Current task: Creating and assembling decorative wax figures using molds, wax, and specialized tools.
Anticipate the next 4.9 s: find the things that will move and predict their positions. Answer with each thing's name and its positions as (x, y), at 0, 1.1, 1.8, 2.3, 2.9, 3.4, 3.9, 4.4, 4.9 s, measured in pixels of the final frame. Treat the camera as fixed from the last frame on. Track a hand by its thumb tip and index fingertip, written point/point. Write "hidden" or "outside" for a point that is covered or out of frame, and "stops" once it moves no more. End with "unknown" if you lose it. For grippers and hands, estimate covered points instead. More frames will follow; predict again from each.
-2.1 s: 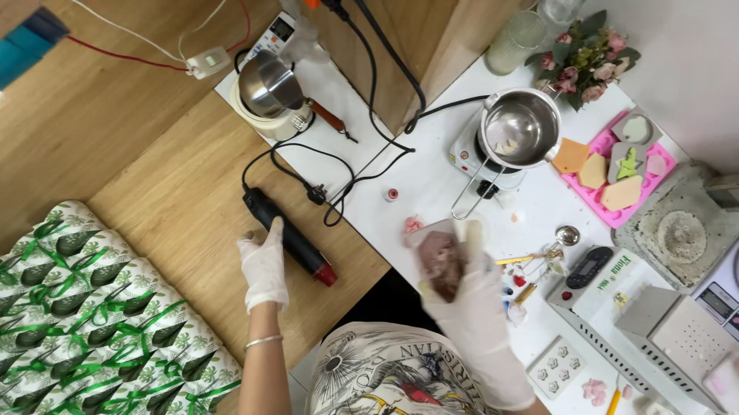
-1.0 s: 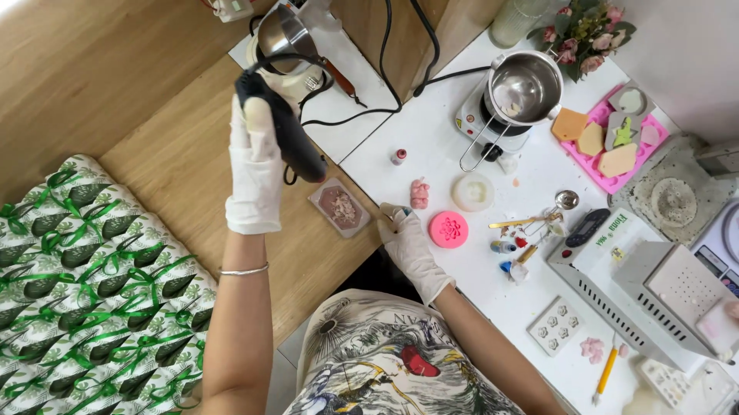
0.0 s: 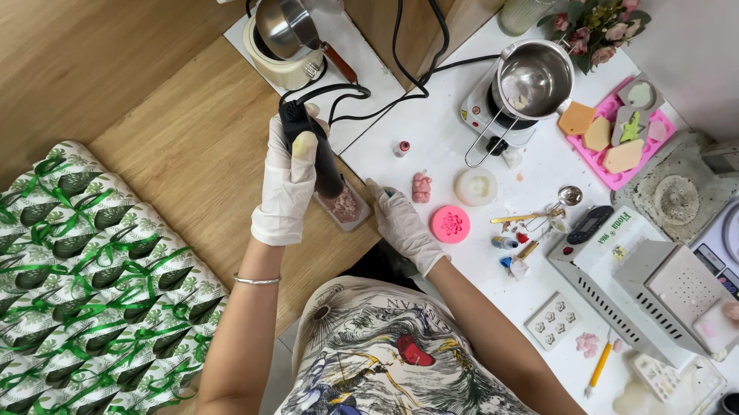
black heat gun with red nozzle: (314, 150) (311, 152) (326, 157) (330, 161) (333, 157) (330, 159) (327, 156) (322, 144) (322, 143)
left hand: (311, 138)/(313, 114) (309, 139)/(310, 115) (324, 145)/(326, 124) (330, 152)/(330, 130) (336, 151)/(334, 126) (332, 153)/(331, 129) (328, 149)/(327, 125) (322, 136)/(321, 111) (322, 133)/(317, 106)
right hand: (380, 204)/(371, 180) (376, 215)/(362, 188) (375, 220)/(364, 191) (374, 220)/(367, 191) (375, 217)/(362, 192) (385, 164)/(381, 163) (385, 153)/(382, 155) stops

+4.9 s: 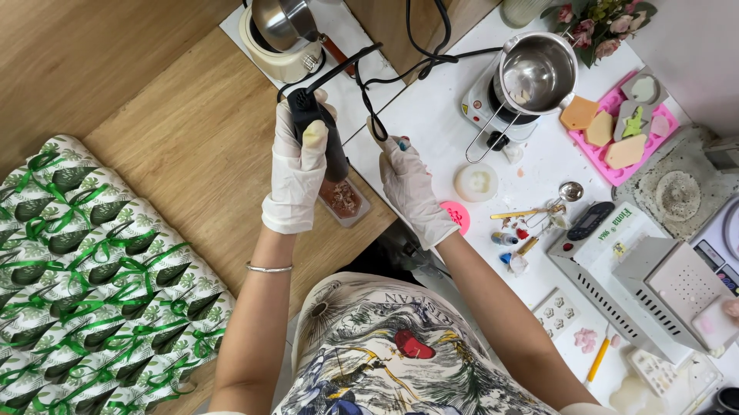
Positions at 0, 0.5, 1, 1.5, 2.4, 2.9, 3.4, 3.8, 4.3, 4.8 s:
right hand: (388, 143)/(383, 145) (403, 137)/(396, 142) (400, 137)/(396, 142) (402, 136)/(397, 139) (382, 150)/(374, 150) (387, 143)/(378, 144) (389, 142)/(378, 142) (389, 138)/(377, 139) stops

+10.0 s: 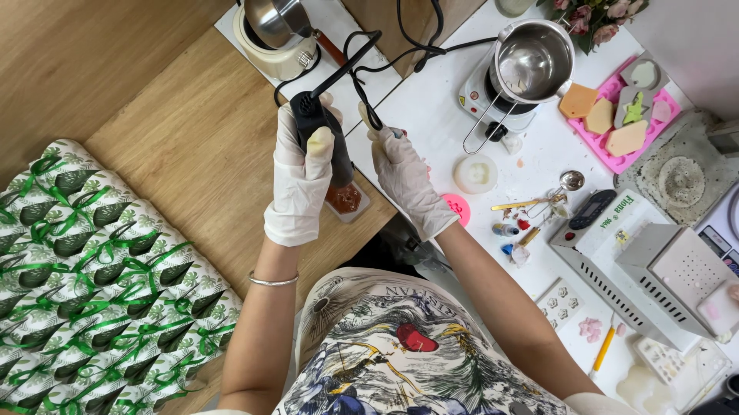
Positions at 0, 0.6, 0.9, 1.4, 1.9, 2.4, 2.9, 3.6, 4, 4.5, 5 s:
left hand: (326, 136)/(324, 104) (321, 128)/(315, 94) (321, 128)/(313, 92) (321, 127)/(312, 92) (321, 126)/(313, 91) (319, 125)/(311, 88) (321, 123)/(315, 94) (323, 129)/(316, 94) (326, 130)/(323, 100) (323, 129)/(315, 93) (328, 136)/(323, 106)

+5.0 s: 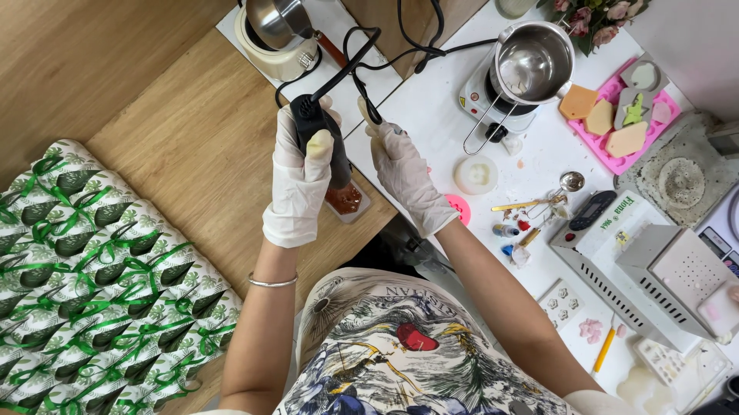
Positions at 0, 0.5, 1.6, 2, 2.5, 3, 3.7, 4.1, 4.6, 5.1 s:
black heat gun with red nozzle: (326, 142) (329, 146) (326, 144) (325, 141) (319, 138) (293, 130) (141, 142) (195, 130) (212, 126) (209, 128)
left hand: (328, 137)/(323, 107) (330, 143)/(327, 113) (329, 139)/(325, 108) (326, 138)/(323, 107) (321, 134)/(319, 101) (279, 123)/(286, 102) (27, 161)/(63, 129) (118, 152)/(137, 126) (139, 146)/(164, 133) (144, 142)/(161, 154)
right hand: (381, 135)/(370, 136) (380, 138)/(369, 136) (390, 129)/(375, 129) (395, 126)/(383, 123) (382, 130)/(371, 127) (366, 126)/(360, 117) (390, 226)/(378, 205) (427, 232)/(416, 222) (451, 223)/(447, 203) (451, 230)/(448, 212)

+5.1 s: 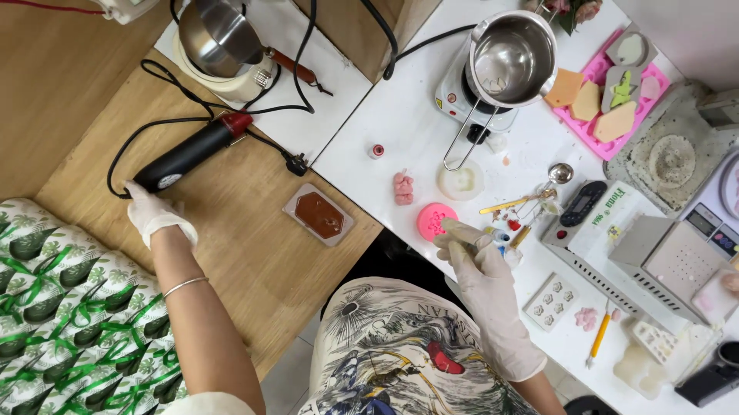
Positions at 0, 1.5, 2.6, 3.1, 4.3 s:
black heat gun with red nozzle: (191, 152) (271, 143) stops
slim gold spatula: (503, 205) (503, 205) (503, 205) (545, 216) (493, 226)
steel spoon with wooden handle: (538, 207) (538, 207) (567, 199) (573, 204) (607, 208)
left hand: (124, 180)/(144, 187) (194, 107)/(219, 92) (300, 231)/(298, 231) (556, 229)/(541, 224) (522, 251)/(516, 255)
right hand: (456, 247)/(451, 228) (547, 194)/(538, 174) (539, 204)/(545, 216) (575, 207)/(578, 196) (505, 264)/(509, 229)

